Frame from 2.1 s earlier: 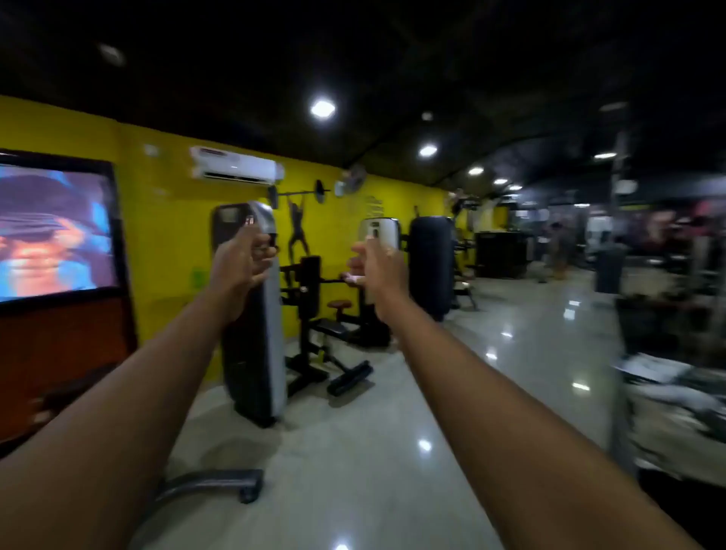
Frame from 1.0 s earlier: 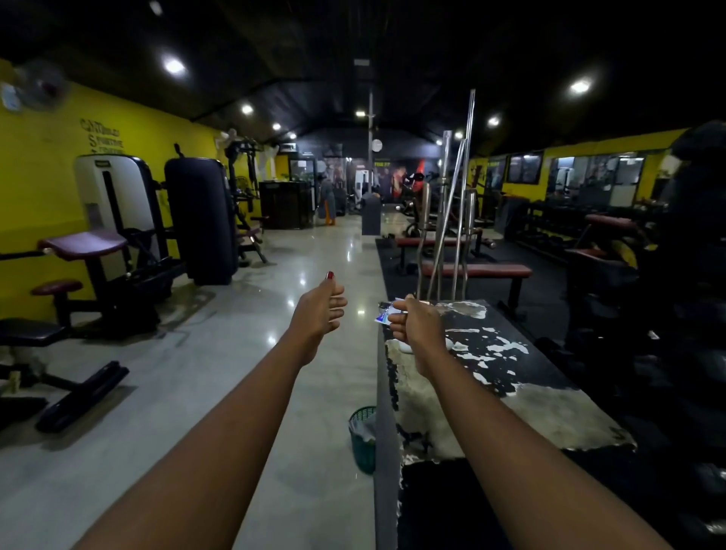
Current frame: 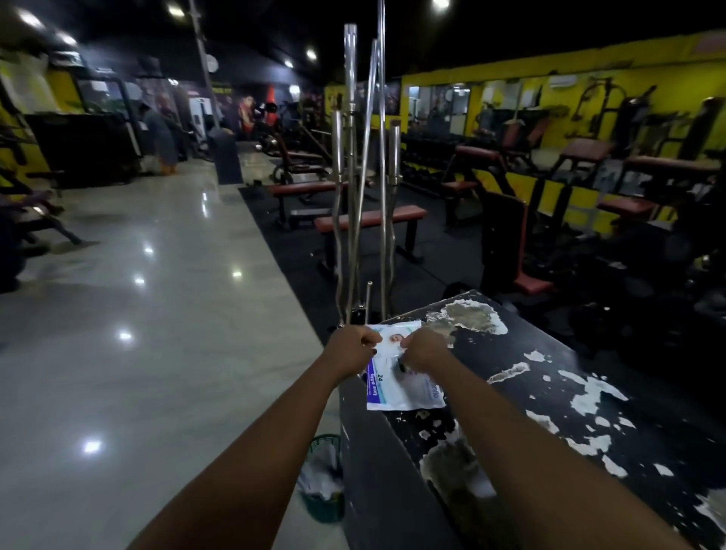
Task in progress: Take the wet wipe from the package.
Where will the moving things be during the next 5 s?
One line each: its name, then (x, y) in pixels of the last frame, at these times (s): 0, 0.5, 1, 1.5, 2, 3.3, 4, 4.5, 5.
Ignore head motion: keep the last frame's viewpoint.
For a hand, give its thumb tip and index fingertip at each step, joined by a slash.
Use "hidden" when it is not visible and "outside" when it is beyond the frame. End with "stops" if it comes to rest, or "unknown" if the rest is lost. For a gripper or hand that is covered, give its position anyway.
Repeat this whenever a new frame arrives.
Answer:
left hand: (371, 351)/(378, 343) (384, 367)/(384, 335) (387, 370)/(395, 330) (395, 368)/(397, 328) (391, 374)/(401, 335) (377, 344)/(387, 340) (382, 344)/(393, 343) (381, 341)/(394, 344) (390, 337)/(410, 340)
right hand: (407, 354)/(408, 351) (406, 355)/(419, 341) (410, 350)/(417, 348) (407, 348)/(414, 352) (414, 343)/(410, 354) (391, 356)/(393, 348) (393, 350)/(395, 348) (396, 353)/(392, 349) (430, 355)/(426, 350)

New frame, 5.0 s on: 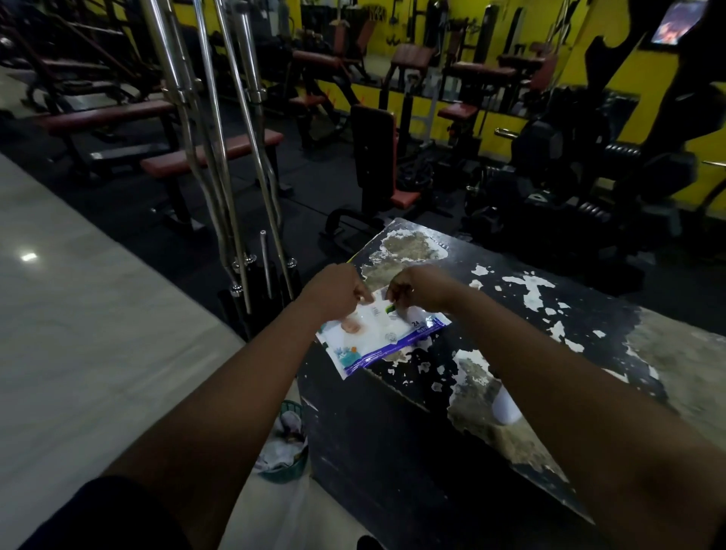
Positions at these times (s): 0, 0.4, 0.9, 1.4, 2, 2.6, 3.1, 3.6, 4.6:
white and purple wet wipe package: (378, 330) (382, 325) (379, 328) (377, 335) (381, 333) (382, 337) (381, 338) (385, 339) (374, 351)
white wet wipe: hidden hidden hidden hidden hidden (392, 299) (392, 304) (403, 291) (385, 280)
left hand: (351, 296)/(373, 293) (348, 310)/(376, 314) (348, 303)/(375, 306) (393, 311)/(382, 313) (355, 327)/(375, 327) (356, 329)/(380, 327) (352, 327)/(377, 327) (360, 324)/(377, 320) (385, 269)/(385, 282)
right hand: (401, 303)/(393, 299) (403, 299)/(404, 302) (402, 295)/(396, 285) (405, 290)/(398, 275) (400, 315)/(392, 308) (407, 285)/(404, 290) (385, 303)/(393, 314) (408, 277)/(403, 286) (396, 292)/(386, 275)

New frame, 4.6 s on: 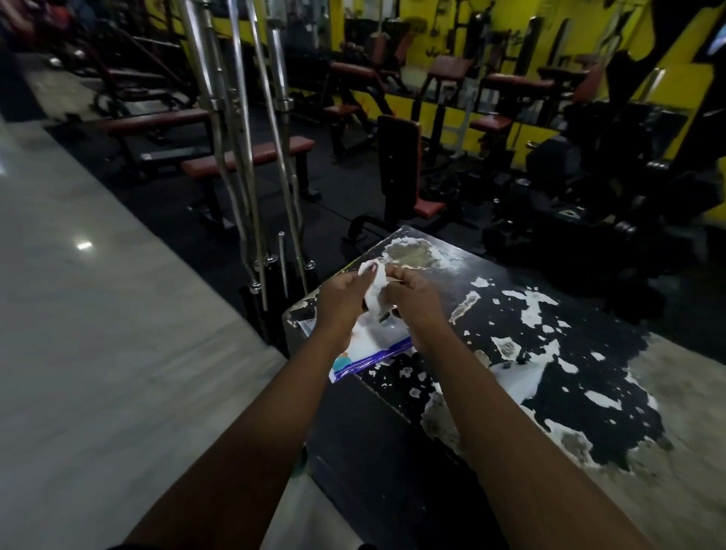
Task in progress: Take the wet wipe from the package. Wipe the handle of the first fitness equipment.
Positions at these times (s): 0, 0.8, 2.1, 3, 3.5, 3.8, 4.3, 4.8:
white wet wipe: (373, 284) outside hidden hidden hidden hidden hidden hidden
right hand: (383, 296)/(375, 278) outside unknown

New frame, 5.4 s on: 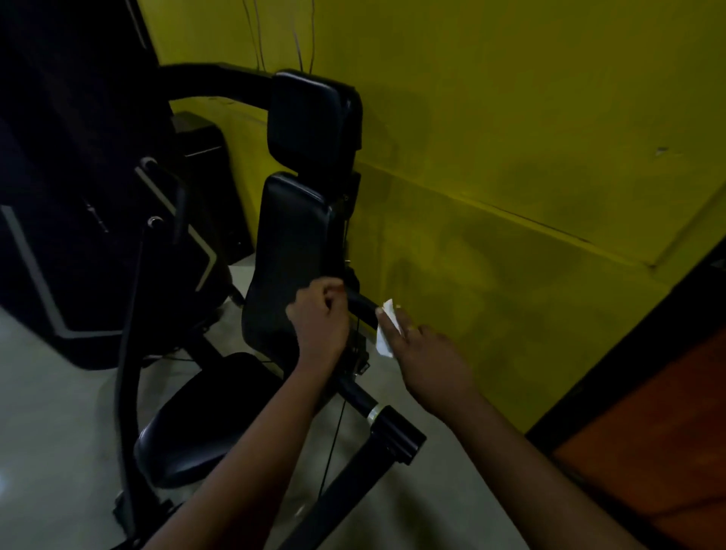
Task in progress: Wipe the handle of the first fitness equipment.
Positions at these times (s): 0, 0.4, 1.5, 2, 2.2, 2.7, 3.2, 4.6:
white wet wipe: (387, 328) (394, 320) (399, 338) (414, 329) (444, 349) (453, 365) (460, 374) (414, 341)
left hand: (337, 288)/(346, 285) (337, 286)/(346, 278) (372, 305)/(372, 292) (371, 306)/(373, 293) (370, 306)/(372, 294) (369, 305)/(371, 292) (368, 313)/(371, 291) (367, 314)/(366, 286)
right hand: (419, 363)/(392, 312) (387, 343)/(384, 309) (411, 327)/(402, 308) (413, 321)/(431, 345) (439, 339)/(455, 355) (447, 378)/(454, 358) (464, 373)/(449, 378) (441, 364)/(434, 358)

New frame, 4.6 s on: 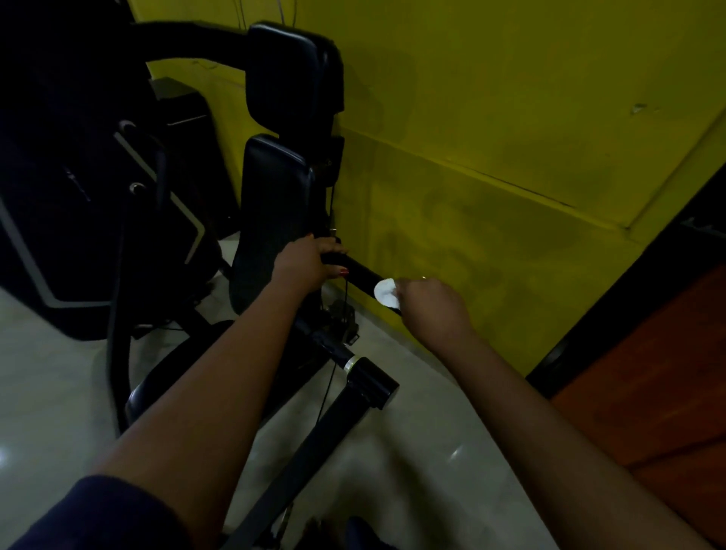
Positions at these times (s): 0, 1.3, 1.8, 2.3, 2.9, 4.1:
white wet wipe: (387, 294) (302, 245) (325, 267) (333, 259) (349, 294) (292, 251)
left hand: (343, 270)/(343, 244) (293, 275)/(287, 258) (400, 290)/(350, 293) (394, 281)/(351, 280) (391, 295)/(365, 288) (326, 285)/(340, 282)
right hand: (413, 316)/(405, 309) (313, 244)/(310, 243) (319, 256)/(315, 260) (325, 251)/(316, 269) (349, 286)/(346, 293) (300, 233)/(308, 248)

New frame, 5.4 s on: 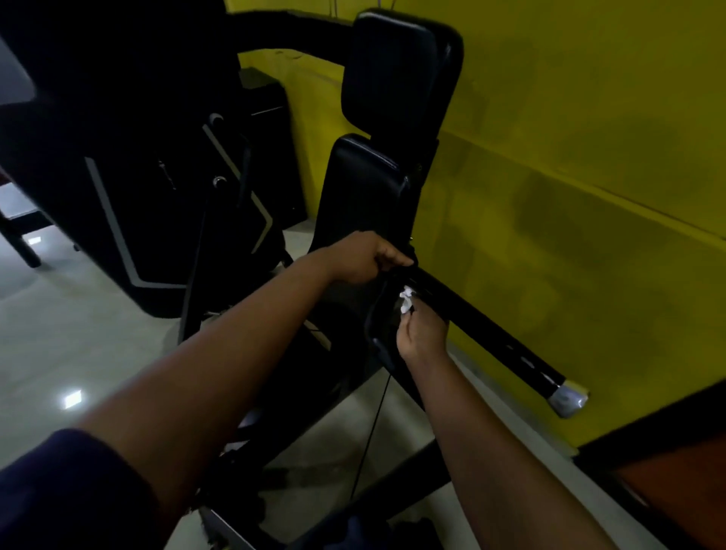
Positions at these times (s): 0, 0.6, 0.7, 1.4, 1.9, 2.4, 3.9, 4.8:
white wet wipe: (406, 299) (398, 309) (399, 308) (378, 326) (377, 315) hidden (393, 349) (379, 368)
left hand: (366, 267)/(406, 259) (357, 276)/(404, 262) (356, 274)/(405, 263) (358, 272)/(406, 262) (365, 268)/(407, 261) (375, 272)/(409, 261) (398, 282)/(411, 263) (404, 282)/(406, 266)
right hand: (407, 306)/(399, 303) (401, 306)/(392, 307) (404, 298)/(396, 302) (387, 334)/(385, 326) (369, 339)/(373, 340) (361, 301)/(370, 301) (403, 356)/(404, 368) (391, 379)/(392, 365)

